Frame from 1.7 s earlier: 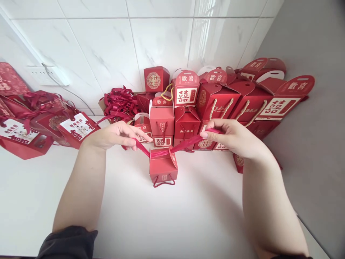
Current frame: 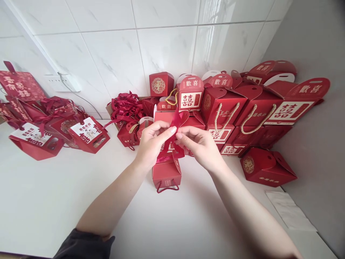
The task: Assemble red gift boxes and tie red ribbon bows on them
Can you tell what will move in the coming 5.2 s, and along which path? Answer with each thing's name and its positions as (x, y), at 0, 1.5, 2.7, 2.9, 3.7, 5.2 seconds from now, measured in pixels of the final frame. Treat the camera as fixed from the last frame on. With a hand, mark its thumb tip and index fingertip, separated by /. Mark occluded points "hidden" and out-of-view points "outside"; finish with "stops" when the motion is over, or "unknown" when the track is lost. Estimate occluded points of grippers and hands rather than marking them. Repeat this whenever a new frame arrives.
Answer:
small red gift box with red cord handles: (167, 173) (167, 173) (170, 176) (175, 176) (180, 178) (182, 179)
red satin ribbon: (175, 133) (182, 139) (188, 136) (192, 136) (194, 131) (185, 158)
left hand: (177, 128)/(176, 130) (186, 135)/(186, 137) (171, 180)/(178, 165) (176, 179)/(179, 158) (180, 174)/(183, 172) (183, 172)/(185, 171)
right hand: (178, 134)/(175, 135) (195, 122)/(191, 125) (200, 123)/(202, 131) (206, 121)/(205, 129) (197, 126)/(199, 134) (190, 150)/(192, 150)

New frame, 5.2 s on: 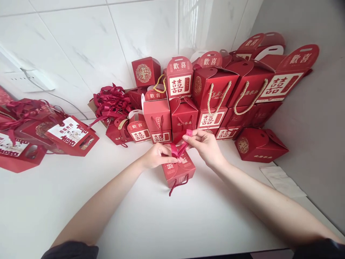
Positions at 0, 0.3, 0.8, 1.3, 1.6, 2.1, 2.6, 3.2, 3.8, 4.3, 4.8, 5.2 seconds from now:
small red gift box with red cord handles: (178, 169) (178, 168) (181, 162) (179, 171) (179, 170) (176, 172) (176, 173) (178, 169) (181, 172) stops
red satin ribbon: (180, 147) (189, 143) (171, 159) (161, 169) (160, 168) (178, 159) (178, 160) (180, 161) (184, 166) stops
left hand: (179, 162)/(182, 161) (179, 157)/(182, 160) (180, 155)/(168, 163) (180, 164)/(175, 164) (181, 165)/(178, 166) (178, 163)/(180, 163) (178, 166)/(178, 168) (171, 157)/(174, 159) (175, 161)/(176, 164) stops
right hand: (184, 138)/(187, 139) (193, 136)/(202, 144) (152, 183)/(151, 189) (172, 154)/(171, 151) (177, 159)/(183, 158) (186, 173)/(185, 175) (185, 173)/(185, 172) (182, 154)/(174, 159) (183, 162)/(180, 165) (185, 159)/(181, 161) (184, 158)/(178, 157) (187, 161)/(180, 161)

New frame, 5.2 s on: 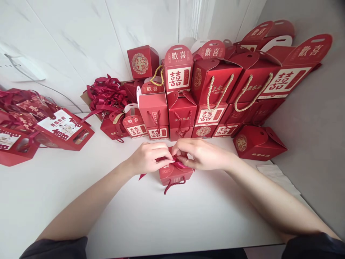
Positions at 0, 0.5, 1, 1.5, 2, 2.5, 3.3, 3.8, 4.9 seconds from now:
left hand: (172, 159)/(171, 161) (173, 159)/(173, 161) (173, 160)/(173, 161) (172, 160)/(173, 163) (174, 165)/(171, 169) (174, 168)/(170, 169) (170, 160)/(160, 165) (165, 163)/(155, 168) (169, 154)/(170, 158)
right hand: (183, 159)/(176, 159) (182, 152)/(180, 157) (180, 158)/(176, 160) (199, 143)/(191, 139) (178, 152)/(185, 165) (181, 156)/(191, 167) unknown

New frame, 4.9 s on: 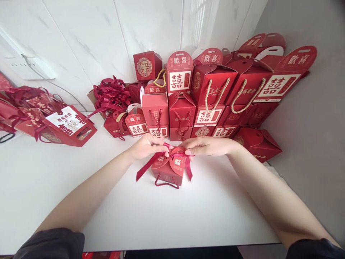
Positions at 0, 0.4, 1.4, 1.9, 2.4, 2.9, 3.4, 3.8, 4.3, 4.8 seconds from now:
left hand: (168, 150)/(169, 155) (170, 153)/(170, 156) (175, 163)/(178, 157) (176, 159)/(176, 162) (176, 161)/(174, 160) (176, 159)/(166, 155) (175, 161)/(165, 157) (174, 161)/(165, 156) (174, 155)/(166, 154) (170, 159)/(173, 156)
right hand: (188, 151)/(190, 161) (195, 164)/(201, 164) (185, 159)/(173, 153) (176, 153)/(172, 153) (176, 153)/(178, 156) (177, 152)/(178, 154) (175, 158)/(176, 157) (174, 159)/(175, 156) (179, 160)/(175, 162) (177, 159)/(177, 155)

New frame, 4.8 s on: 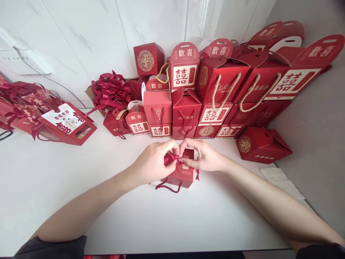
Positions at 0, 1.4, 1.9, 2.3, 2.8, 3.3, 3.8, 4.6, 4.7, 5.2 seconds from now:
small red gift box with red cord handles: (180, 170) (178, 169) (178, 169) (178, 169) (176, 168) (175, 164) stops
left hand: (174, 161)/(177, 157) (175, 155)/(173, 162) (176, 156)/(174, 162) (176, 156)/(167, 152) (173, 158)/(167, 160) (166, 155)/(162, 154) (165, 154)/(171, 153) (163, 149)/(167, 150) (164, 149)/(165, 151) (172, 151)/(161, 159)
right hand: (182, 161)/(181, 157) (186, 151)/(182, 152) (184, 162)/(185, 159) (183, 159)/(185, 160) (185, 157)/(189, 160) (189, 153)/(194, 153) (187, 153)/(187, 150) (188, 154)/(190, 154) (188, 154)/(191, 154) (188, 152)/(190, 158)

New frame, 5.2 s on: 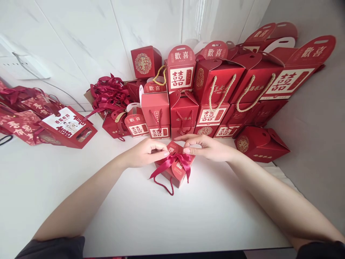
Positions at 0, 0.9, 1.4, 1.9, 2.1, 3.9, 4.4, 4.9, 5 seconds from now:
small red gift box with red cord handles: (174, 165) (174, 164) (174, 163) (174, 160) (174, 159) (176, 160) (180, 161) stops
left hand: (170, 153)/(160, 161) (171, 167)/(164, 164) (169, 166)/(169, 161) (167, 164)/(156, 159) (164, 157)/(155, 160) (165, 171)/(161, 185) (163, 166)/(158, 177) (165, 160)/(166, 153) (171, 162)/(172, 158)
right hand: (186, 153)/(188, 159) (185, 153)/(194, 157) (183, 150)/(190, 158) (185, 147)/(189, 159) (190, 144)/(188, 147) (185, 148)/(190, 157) (188, 146)/(192, 160) (198, 142)/(194, 143) (199, 147)/(195, 148)

